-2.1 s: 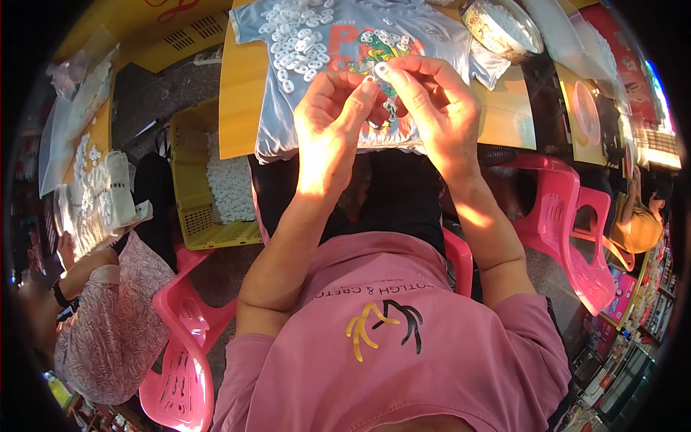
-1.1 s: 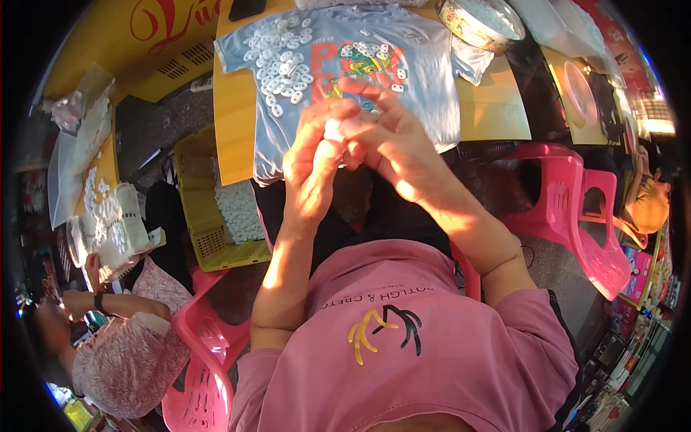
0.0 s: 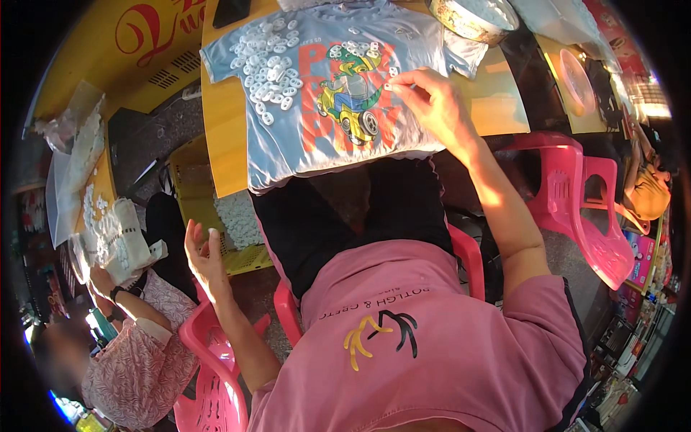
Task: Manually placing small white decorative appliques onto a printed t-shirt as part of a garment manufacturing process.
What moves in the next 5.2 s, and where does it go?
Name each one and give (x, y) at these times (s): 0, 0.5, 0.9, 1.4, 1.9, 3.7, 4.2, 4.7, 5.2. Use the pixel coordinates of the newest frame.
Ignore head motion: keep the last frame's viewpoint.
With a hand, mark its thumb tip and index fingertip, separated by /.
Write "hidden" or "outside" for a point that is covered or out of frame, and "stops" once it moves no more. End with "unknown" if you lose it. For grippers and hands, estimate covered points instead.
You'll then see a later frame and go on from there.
small white plastic insert: (389, 86) (389, 88) (382, 107) (336, 132) (329, 139) (343, 116) (346, 119) (344, 117) (349, 121)
left hand: (207, 229)/(196, 220) (293, 183)/(290, 165) (374, 116)/(375, 109) (326, 134)/(327, 131) (321, 139)/(322, 137) (351, 119)/(345, 111) (347, 118)/(346, 114) (344, 116)/(346, 115) (351, 119)/(352, 120)
right hand: (397, 89)/(396, 82) (398, 89)/(395, 80) (394, 112)/(389, 105) (396, 106)/(395, 99) (386, 111)/(389, 104) (363, 106)/(364, 101) (370, 107)/(369, 99) (367, 105)/(369, 104) (373, 115)/(371, 105)

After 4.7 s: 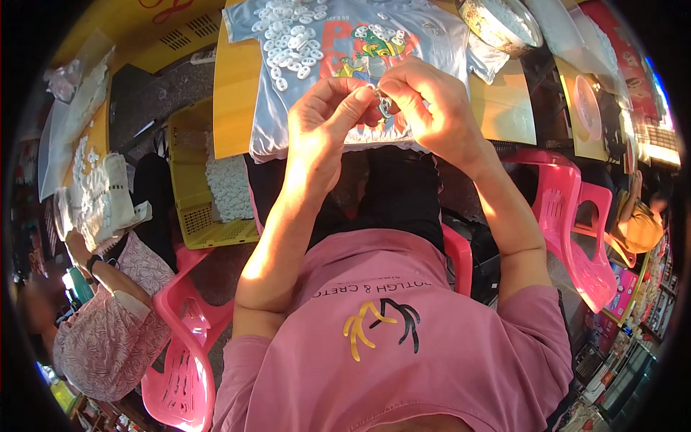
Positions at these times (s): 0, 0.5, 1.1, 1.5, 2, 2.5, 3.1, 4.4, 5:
small white plastic insert: (371, 87) (378, 92) (336, 108) (329, 105) (322, 116) (297, 114) (292, 108) (353, 93) (354, 85)
left hand: (366, 90)/(367, 90) (374, 94)/(373, 96) (331, 111)/(333, 111) (324, 109)/(325, 108) (320, 118)/(320, 117) (291, 116)/(294, 115) (289, 111)/(290, 110) (348, 95)/(349, 94) (350, 88)/(350, 88)
right hand: (391, 84)/(393, 84) (395, 95)/(396, 84) (352, 103)/(352, 100) (352, 105)/(348, 96) (335, 112)/(336, 108) (311, 74)/(307, 66) (304, 69)/(307, 60) (389, 79)/(381, 66) (384, 80)/(378, 61)

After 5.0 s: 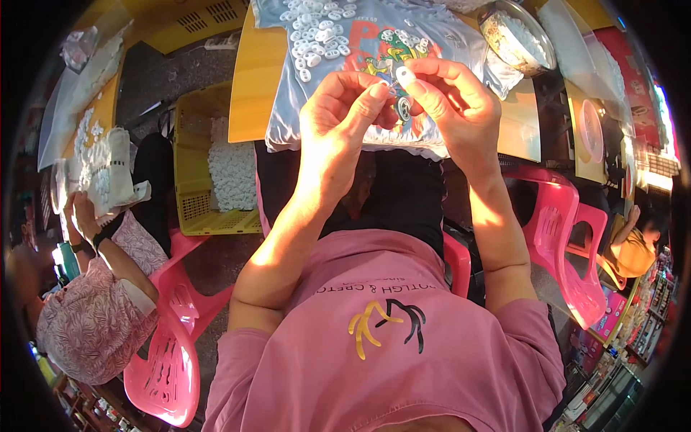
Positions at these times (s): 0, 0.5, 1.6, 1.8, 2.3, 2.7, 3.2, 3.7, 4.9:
small white plastic insert: (384, 84) (386, 85) (382, 91) (365, 106) (344, 118) (246, 122) hidden hidden hidden
white oval plastic shell: (405, 76) (405, 78) (383, 89) (366, 104) (344, 117) (246, 120) hidden hidden hidden
left hand: (382, 87)/(379, 87) (383, 91)/(380, 88) (357, 93)/(372, 79) (349, 114)/(388, 89) (343, 130)/(370, 112) (247, 123)/(263, 97) (203, 173)/(197, 162) (302, 141)/(306, 129) (429, 70)/(426, 56)
right hand: (414, 84)/(410, 65) (416, 88)/(408, 68) (399, 91)/(395, 56) (385, 108)/(382, 54) (361, 119)/(371, 56) (382, 94)/(374, 73) (440, 58)/(439, 56) (427, 60)/(432, 57) (476, 85)/(473, 81)

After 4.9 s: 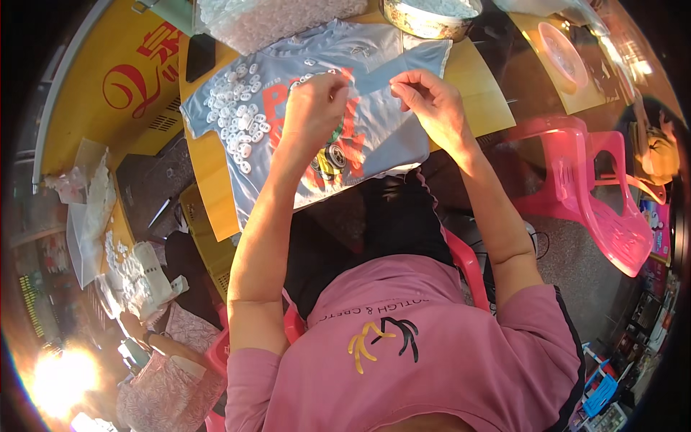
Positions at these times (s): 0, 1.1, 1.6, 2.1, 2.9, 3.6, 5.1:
small white plastic insert: hidden (317, 118) (326, 120) (317, 120) (316, 127) (312, 129) (321, 149)
left hand: (347, 98)/(341, 85) (310, 126)/(315, 124) (319, 129)/(321, 120) (305, 131)/(310, 119) (308, 137)/(307, 126) (308, 140)/(304, 130) (319, 157)/(302, 136)
right hand: (396, 89)/(393, 85) (328, 118)/(327, 113) (339, 107)/(337, 102) (335, 111)/(330, 109) (323, 114)/(320, 107) (318, 122)/(315, 116) (328, 149)/(336, 141)

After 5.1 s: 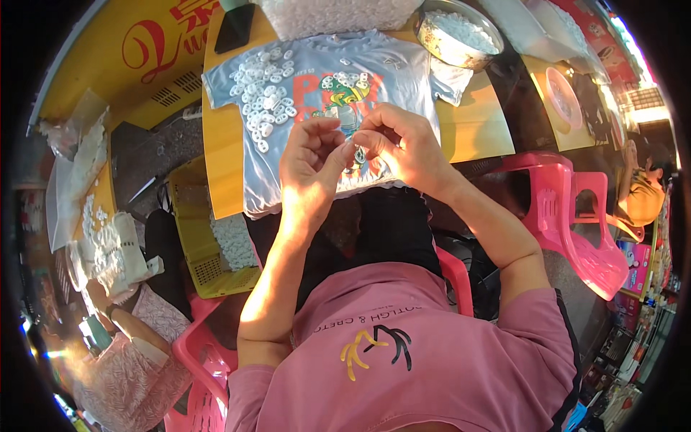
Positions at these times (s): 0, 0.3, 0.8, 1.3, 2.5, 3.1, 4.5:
small white plastic insert: (351, 139) (345, 137) (344, 139) (292, 148) (312, 128) stops
left hand: (352, 145)/(337, 123) (346, 142)/(333, 122) (343, 145)/(340, 142) (294, 153)/(293, 151) (313, 132)/(310, 128) (322, 134)/(319, 129) (319, 137)/(313, 132)
right hand: (359, 140)/(367, 135) (352, 134)/(353, 139) (351, 135)/(353, 138) (322, 110)/(325, 111) (345, 112)/(330, 100) (352, 109)/(342, 98) (342, 122)/(341, 106)

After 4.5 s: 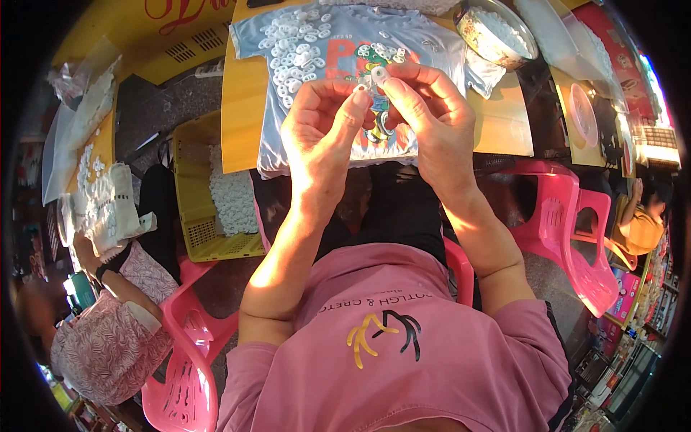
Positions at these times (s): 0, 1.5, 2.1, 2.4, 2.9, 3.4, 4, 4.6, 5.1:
small white plastic insert: (361, 89) (344, 129) (290, 150) (211, 183) hidden hidden hidden hidden hidden
white oval plastic shell: (379, 76) (345, 126) (291, 149) (212, 182) hidden hidden hidden hidden hidden
small white plastic insert: hidden hidden hidden hidden hidden (380, 44) (373, 118) (342, 124) (363, 118)
left hand: (362, 96)/(355, 90) (345, 135)/(369, 111) (292, 159)/(317, 143) (219, 186)/(221, 164) (218, 201)/(216, 189) (319, 137)/(319, 118) (373, 133)/(368, 117) (341, 129)/(338, 122) (362, 122)/(360, 120)
right hand: (390, 84)/(389, 70) (368, 129)/(365, 77) (306, 154)/(307, 97) (358, 86)/(347, 73) (384, 37)/(387, 33) (391, 44)/(381, 46) (385, 115)/(374, 112) (395, 74)/(395, 72) (444, 49)/(445, 48)

